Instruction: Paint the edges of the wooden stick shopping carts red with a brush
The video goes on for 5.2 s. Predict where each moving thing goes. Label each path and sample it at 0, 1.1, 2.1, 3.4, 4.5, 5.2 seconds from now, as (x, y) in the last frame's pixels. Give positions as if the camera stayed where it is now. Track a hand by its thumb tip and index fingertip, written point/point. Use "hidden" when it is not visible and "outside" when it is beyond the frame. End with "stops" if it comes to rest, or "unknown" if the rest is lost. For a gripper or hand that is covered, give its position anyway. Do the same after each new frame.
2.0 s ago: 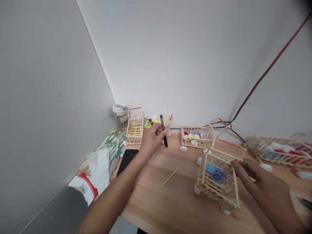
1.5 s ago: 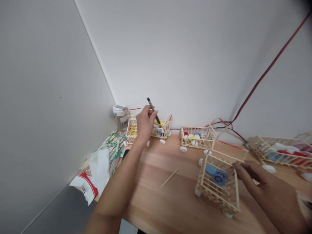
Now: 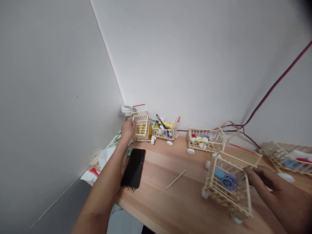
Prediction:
wooden stick cart with partly red handle: (228, 186) (229, 185) (242, 191) (234, 192) (235, 191) (228, 190)
thin wooden stick: (176, 179) (176, 179) (171, 168) (162, 159) stops
blue cap with dark print: (229, 182) (229, 182) (229, 182) hidden (240, 196) (199, 134)
left hand: (134, 123)/(135, 125) (138, 121)/(137, 124) (164, 169)/(168, 170) (238, 192)/(238, 190) (232, 192)/(233, 196) (196, 131)/(196, 130)
right hand: (247, 173)/(247, 174) (249, 174)/(248, 174) (260, 176)/(257, 175) (244, 175)/(243, 179) (245, 175)/(244, 179) (245, 173)/(248, 182)

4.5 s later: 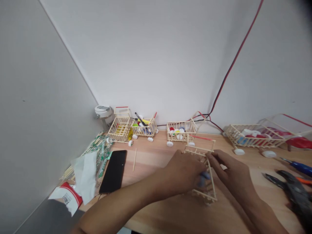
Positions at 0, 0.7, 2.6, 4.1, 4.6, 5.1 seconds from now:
wooden stick cart with partly red handle: (203, 173) (197, 173) hidden (232, 167) stops
blue cap with dark print: (205, 176) (174, 127) hidden hidden hidden hidden
left hand: (199, 175)/(200, 177) (172, 124)/(172, 124) (210, 172)/(197, 160) (190, 165)/(190, 167) (192, 170)/(192, 171) (189, 165)/(188, 166)

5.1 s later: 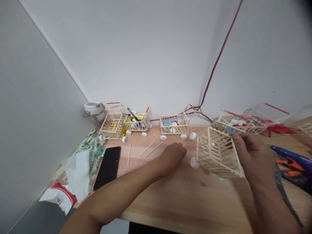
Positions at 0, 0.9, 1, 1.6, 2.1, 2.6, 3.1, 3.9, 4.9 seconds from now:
wooden stick cart with partly red handle: (218, 153) (216, 153) (218, 154) (217, 154) (217, 155) (216, 154) (216, 154) (210, 159) (215, 158)
left hand: (181, 156)/(181, 157) (180, 155)/(180, 158) (180, 154)/(179, 157) (181, 156)/(182, 158) (181, 156)/(182, 157) (176, 150)/(179, 152) (176, 153)/(177, 157) (168, 147)/(168, 153) (175, 162)/(178, 160)
right hand: (233, 136)/(232, 140) (229, 137)/(228, 139) (230, 136)/(228, 139) (230, 137)/(228, 139) (230, 137)/(229, 140) (229, 137)/(229, 139) (229, 137)/(229, 140) (218, 140)/(218, 142) (224, 139)/(223, 140)

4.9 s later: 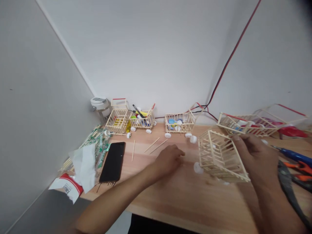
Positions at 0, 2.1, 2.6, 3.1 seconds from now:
wooden stick cart with partly red handle: (222, 157) (193, 164) stops
right hand: (232, 138)/(231, 140) (203, 147)/(204, 148) (202, 145)/(202, 148) (203, 144)/(201, 149)

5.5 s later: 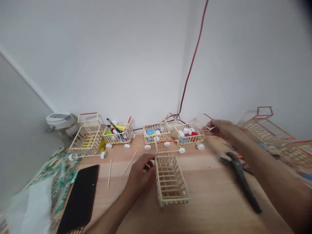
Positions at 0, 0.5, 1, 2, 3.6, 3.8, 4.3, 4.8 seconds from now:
wooden stick cart with assorted caps: (156, 133) (156, 133) (147, 135) (145, 133) stops
wooden stick cart with red, white and blue caps: (189, 135) (180, 134) (172, 133) stops
pink plastic container: (221, 129) (221, 129) (221, 129) (221, 129) (215, 124) (207, 125) (190, 124) (190, 124)
left hand: (154, 167)/(158, 159) (143, 155)/(150, 146) (136, 144)/(143, 139) (138, 154)/(143, 146) (140, 160)/(146, 158) stops

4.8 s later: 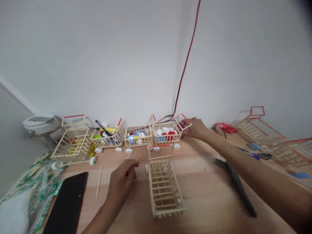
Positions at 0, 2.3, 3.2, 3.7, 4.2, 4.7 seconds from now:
red paint dish: (227, 128) (199, 131) (196, 131) stops
thin paintbrush: (225, 135) (225, 135) (206, 136) (194, 137) (193, 137) (215, 130)
right hand: (180, 131)/(183, 124) (203, 126)/(204, 126) unknown

